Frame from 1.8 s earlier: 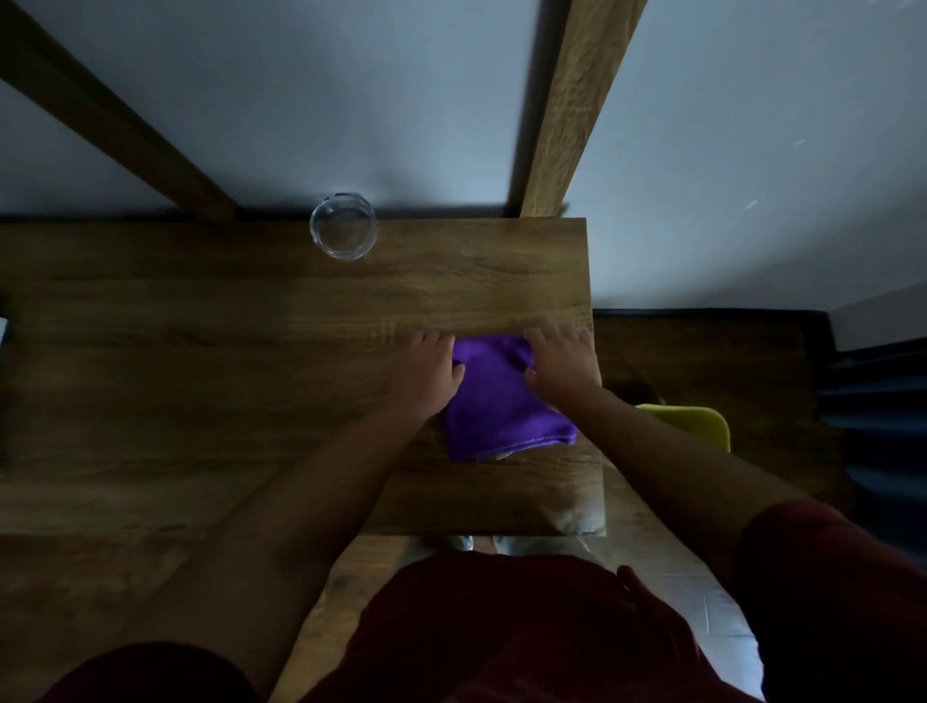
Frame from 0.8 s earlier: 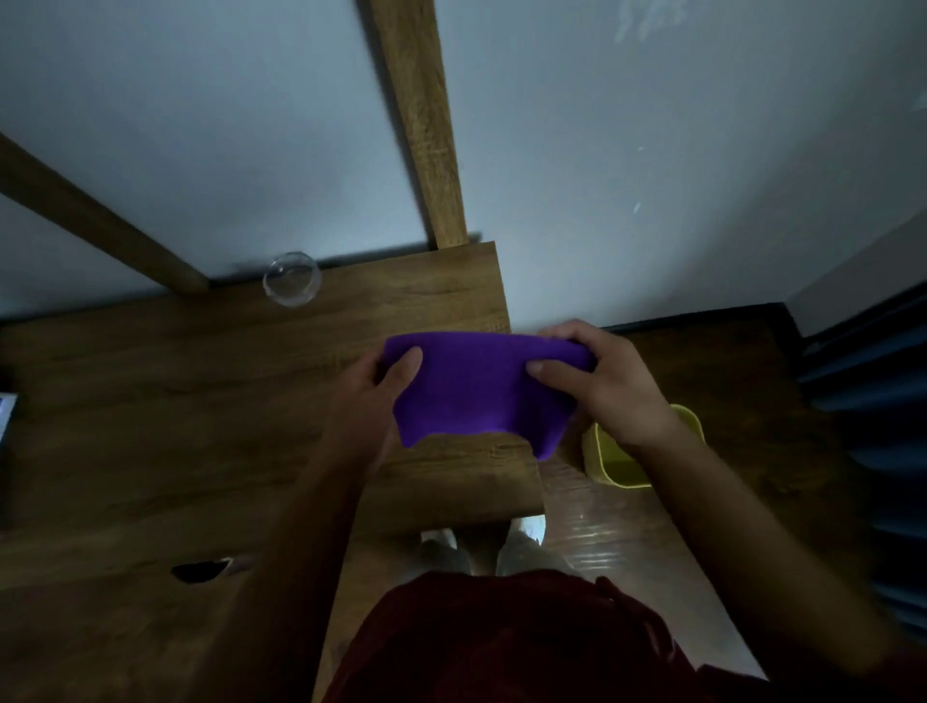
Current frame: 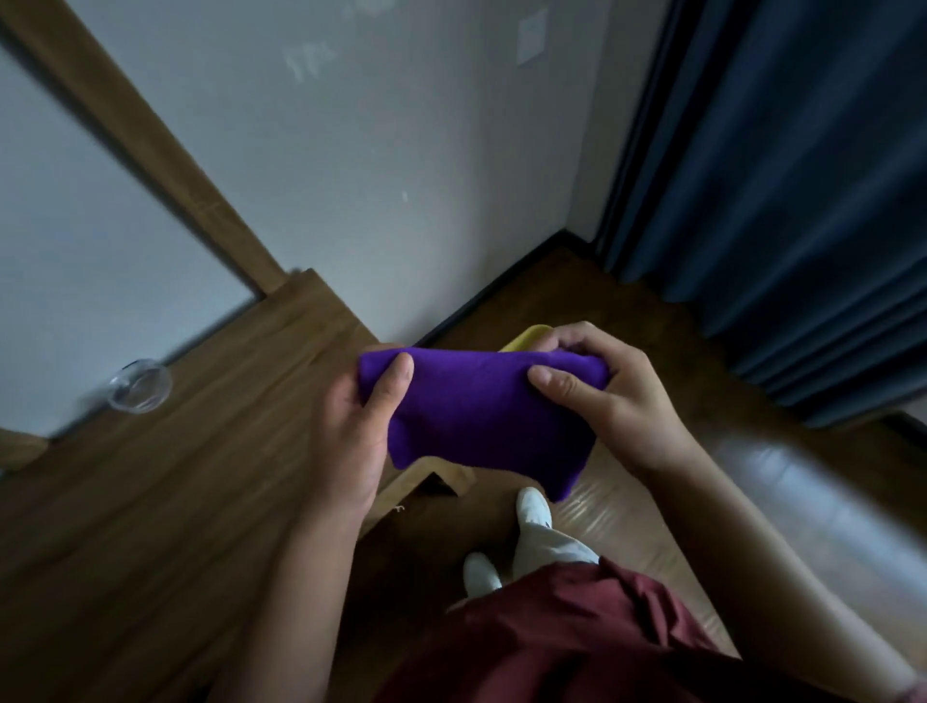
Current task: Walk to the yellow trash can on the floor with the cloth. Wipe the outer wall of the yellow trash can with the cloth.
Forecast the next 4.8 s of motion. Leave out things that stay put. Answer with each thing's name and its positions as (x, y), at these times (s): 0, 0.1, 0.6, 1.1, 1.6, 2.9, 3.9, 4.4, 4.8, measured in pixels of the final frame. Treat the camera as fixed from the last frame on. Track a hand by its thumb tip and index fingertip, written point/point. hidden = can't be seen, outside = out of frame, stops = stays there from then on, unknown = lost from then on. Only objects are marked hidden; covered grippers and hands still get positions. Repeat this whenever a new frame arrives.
purple cloth: (481, 413) (527, 425) (785, 433) (835, 405) (715, 349) (617, 396) (628, 410) (639, 403) (637, 392)
yellow trash can: (527, 341) (527, 341) (527, 341) (527, 341) (527, 341) (527, 341) (540, 384) (575, 396) (592, 401)
left hand: (401, 358)/(412, 363) (444, 365)/(450, 353) (722, 365)/(715, 351) (799, 334)/(806, 327) (689, 311)/(701, 310) (603, 381)/(609, 377) (543, 382)/(551, 367) (569, 389)/(573, 376) (585, 401)/(588, 379)
right hand: (535, 370)/(534, 353) (589, 386)/(582, 366) (848, 437)/(818, 385) (872, 387)/(857, 367) (733, 367)/(726, 336) (636, 392)/(633, 385) (637, 403)/(635, 392) (645, 388)/(642, 379) (638, 382)/(638, 373)

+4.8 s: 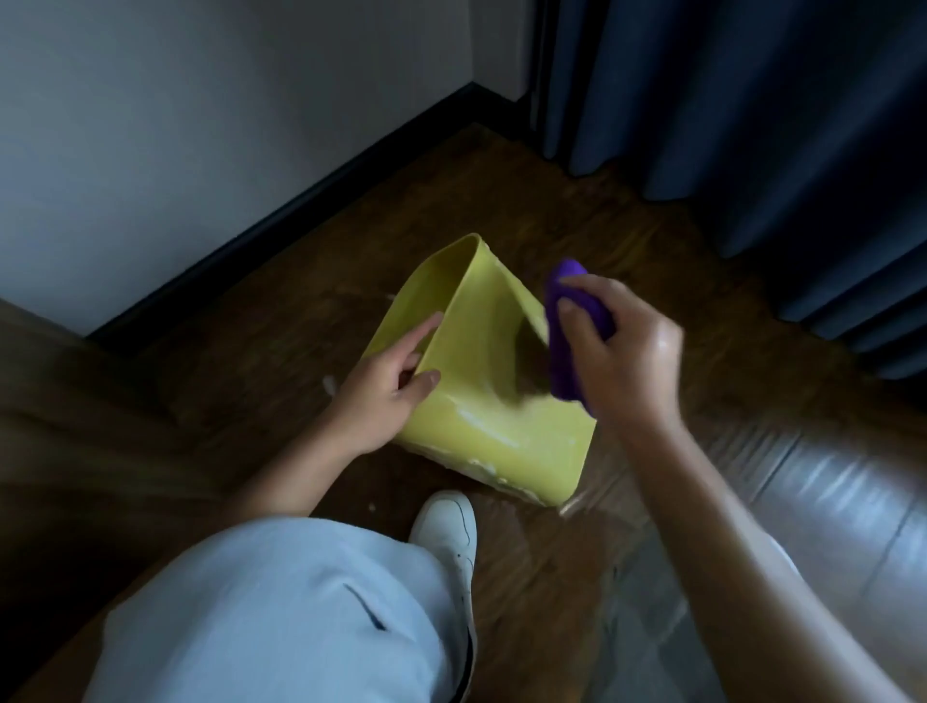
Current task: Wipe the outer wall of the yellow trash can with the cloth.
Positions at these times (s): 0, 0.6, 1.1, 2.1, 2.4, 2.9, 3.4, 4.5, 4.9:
purple cloth: (571, 336) (505, 349) (573, 405) (503, 288) (561, 359) (606, 435) (485, 373) (482, 402) (588, 446)
yellow trash can: (478, 374) (485, 366) (474, 364) (480, 374) (469, 364) (478, 361) (498, 357) (493, 352) (485, 355)
left hand: (435, 372)/(440, 310) (426, 373)/(434, 320) (416, 370)/(420, 322) (423, 363)/(416, 322) (422, 365)/(413, 327) (422, 358)/(415, 323) (420, 355)/(418, 325) (417, 349)/(412, 322) (400, 350)/(396, 327)
right hand: (572, 303)/(569, 277) (451, 337)/(467, 291) (546, 381)/(568, 358) (466, 252)/(480, 224) (540, 314)/(546, 307) (618, 371)/(615, 382) (458, 350)/(476, 335) (453, 386)/(466, 368) (570, 417)/(585, 411)

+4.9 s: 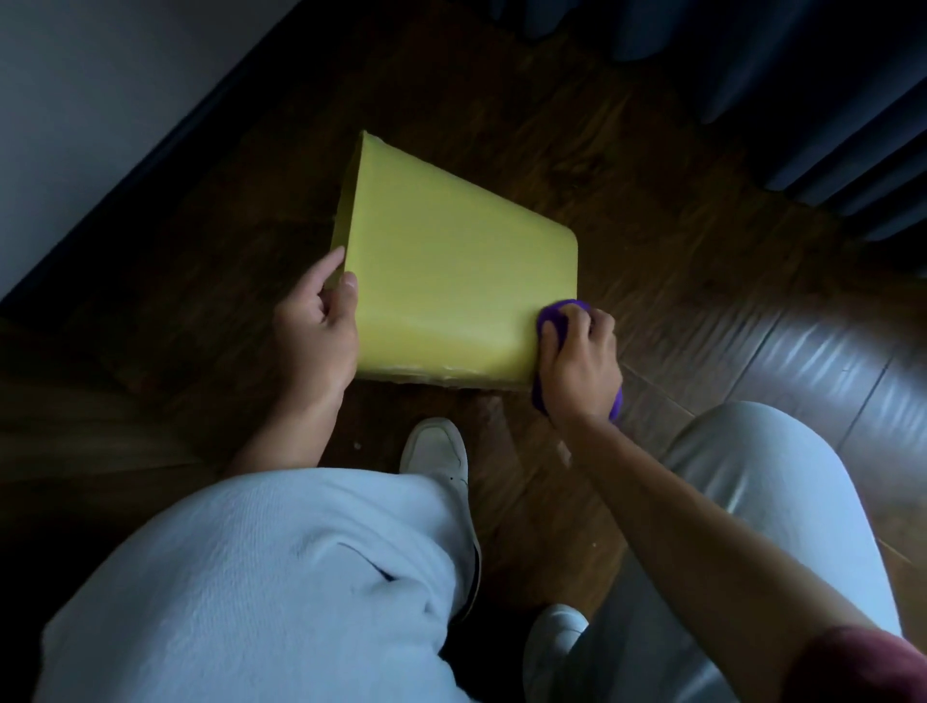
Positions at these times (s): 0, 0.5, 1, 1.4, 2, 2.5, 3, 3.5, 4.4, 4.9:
purple cloth: (569, 355) (571, 341) (574, 325) (593, 328) (619, 330) (645, 327) (661, 341) (464, 220) (622, 335) (524, 221)
yellow trash can: (449, 271) (455, 265) (454, 267) (464, 264) (486, 274) (490, 265) (498, 294) (489, 307) (498, 290) (499, 295)
left hand: (345, 278)/(337, 251) (393, 266)/(365, 195) (458, 206)/(457, 100) (452, 286)/(466, 192) (431, 191)/(445, 114) (425, 225)/(419, 132) (397, 248)/(384, 171) (400, 251)/(385, 179) (383, 237)/(379, 183) (410, 240)/(412, 180)
right hand: (548, 327)/(564, 319) (565, 286)/(581, 268) (578, 263)/(591, 246) (606, 258)/(617, 245) (635, 253)/(648, 237) (665, 247)/(677, 232) (674, 253)/(684, 240) (411, 105)/(421, 94) (612, 253)/(608, 278) (505, 116)/(511, 106)

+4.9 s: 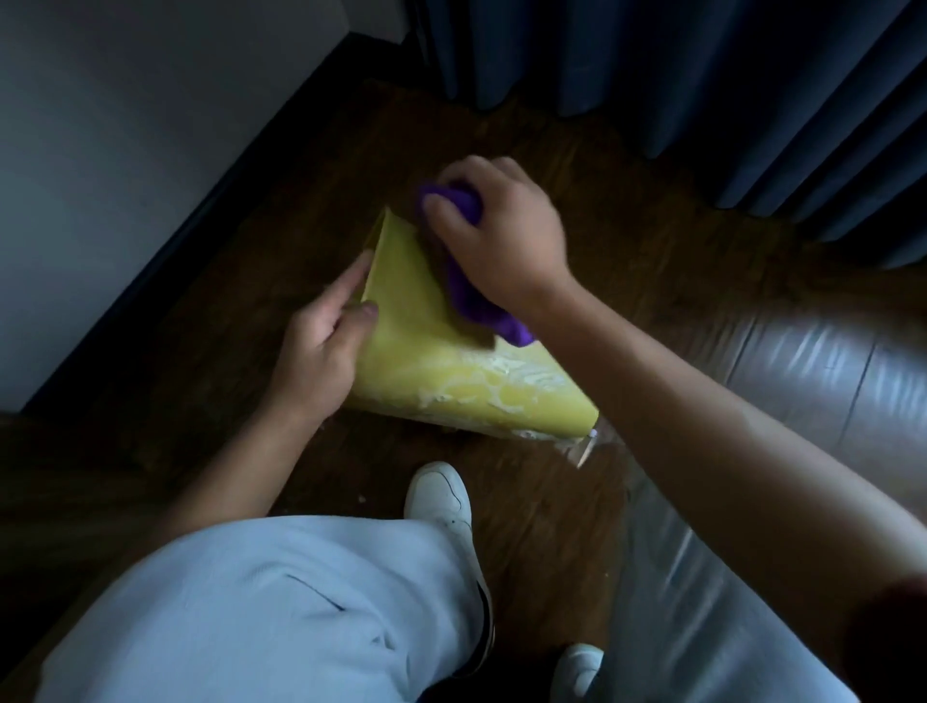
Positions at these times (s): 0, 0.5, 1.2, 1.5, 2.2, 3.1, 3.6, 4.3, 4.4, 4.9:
purple cloth: (466, 275) (473, 341) (419, 277) (474, 304) (581, 372) (584, 368) (582, 331) stops
yellow trash can: (456, 341) (449, 331) (450, 330) (438, 328) (440, 327) (420, 322) (402, 329) (413, 315) (413, 315) (405, 326)
left hand: (368, 304)/(367, 253) (338, 308)/(337, 270) (334, 300)/(327, 261) (324, 303)/(316, 265) (327, 294)/(325, 254) (352, 307)/(342, 244) (335, 351)/(329, 275) (380, 330)/(390, 252) (389, 342)/(408, 286) (369, 319)/(367, 268)
right hand: (431, 195)/(440, 184) (439, 345)/(442, 323) (384, 261)/(396, 226) (429, 289)/(446, 256) (584, 310)/(588, 302) (583, 313)/(596, 303) (577, 286)/(593, 267) (577, 278)/(595, 257) stops

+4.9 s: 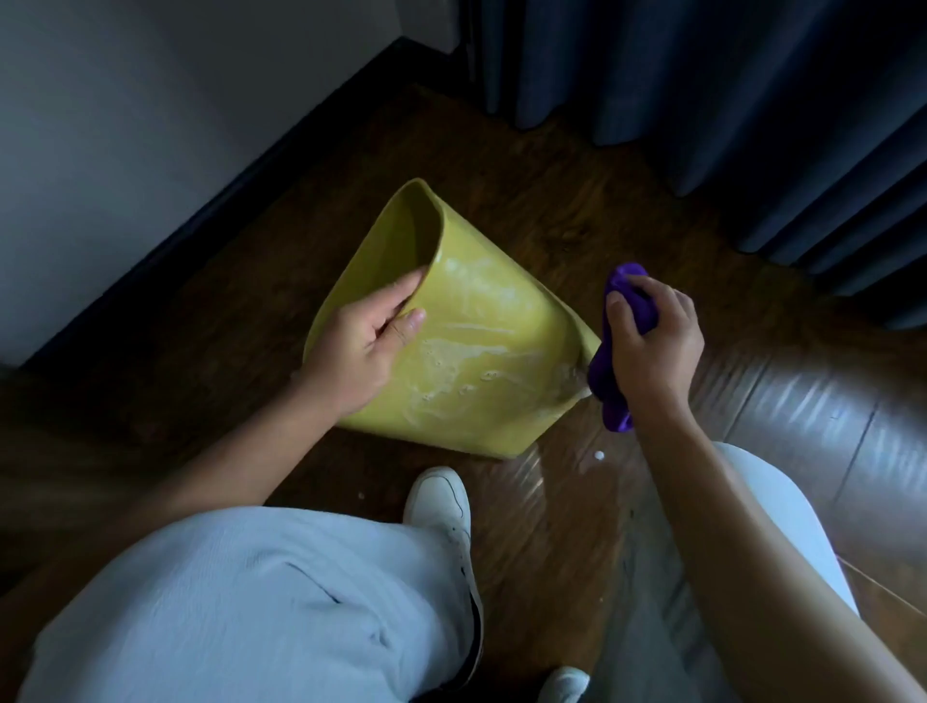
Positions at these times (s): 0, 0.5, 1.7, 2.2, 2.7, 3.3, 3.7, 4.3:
purple cloth: (616, 348) (591, 351) (577, 374) (462, 277) (576, 377) (473, 257) (515, 329) (558, 366)
yellow trash can: (449, 326) (442, 344) (450, 342) (466, 347) (449, 348) (453, 353) (435, 357) (419, 367)
left hand: (416, 315)/(420, 264) (424, 310)/(429, 251) (395, 296)/(397, 244) (408, 306)/(413, 258) (379, 308)/(382, 258) (381, 304)/(381, 256) (346, 306)/(339, 259) (320, 310)/(311, 268)
right hand: (616, 297)/(632, 281) (587, 288)/(595, 270) (587, 310)/(581, 315) (444, 210)/(449, 193) (577, 314)/(576, 314) (464, 246)/(477, 211) (489, 317)/(504, 287) (571, 308)/(572, 304)

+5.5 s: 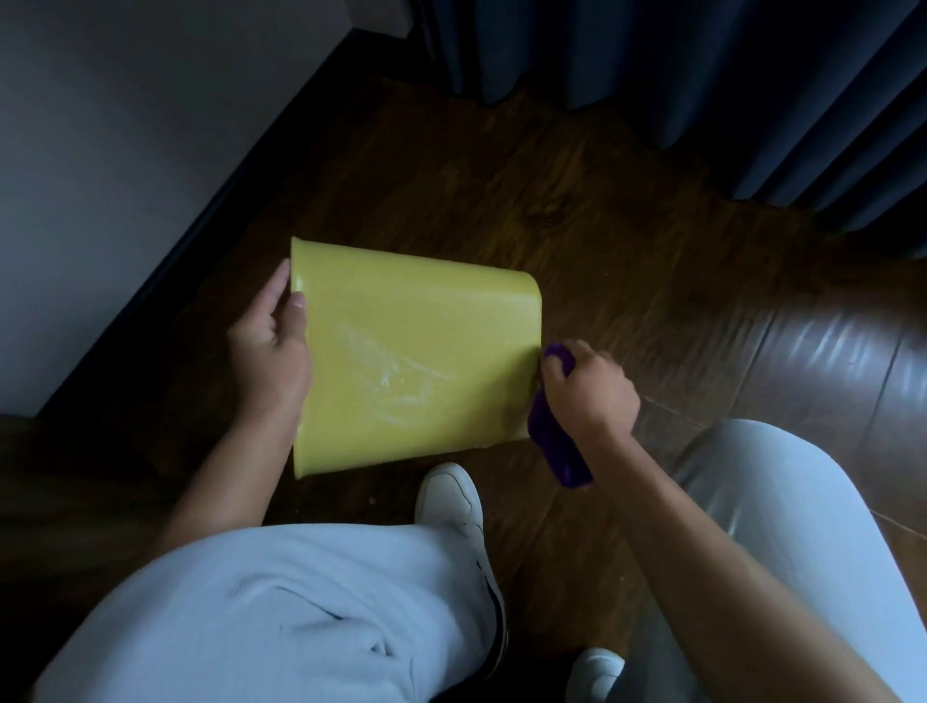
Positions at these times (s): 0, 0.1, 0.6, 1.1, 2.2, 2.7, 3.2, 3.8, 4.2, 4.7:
purple cloth: (558, 417) (559, 372) (551, 379) (558, 387) (560, 390) (487, 350) (396, 282) (545, 382) (516, 363) (481, 366)
yellow trash can: (411, 352) (417, 355) (423, 352) (421, 355) (420, 339) (413, 337) (430, 327) (422, 322) (407, 324) (418, 316)
left hand: (294, 297)/(286, 259) (302, 303)/(291, 263) (317, 312)/(312, 276) (334, 329)/(324, 275) (384, 374)/(375, 294) (380, 369)/(370, 302) (366, 361)/(353, 304) (358, 358)/(346, 305) stops
right hand: (559, 351)/(561, 349) (565, 308)/(569, 293) (543, 341)/(558, 311) (564, 326)/(575, 305) (569, 324)/(579, 303) (474, 271)/(479, 256) (368, 301)/(384, 245) (522, 362)/(547, 339) (510, 322)/(536, 293) (458, 364)/(472, 322)

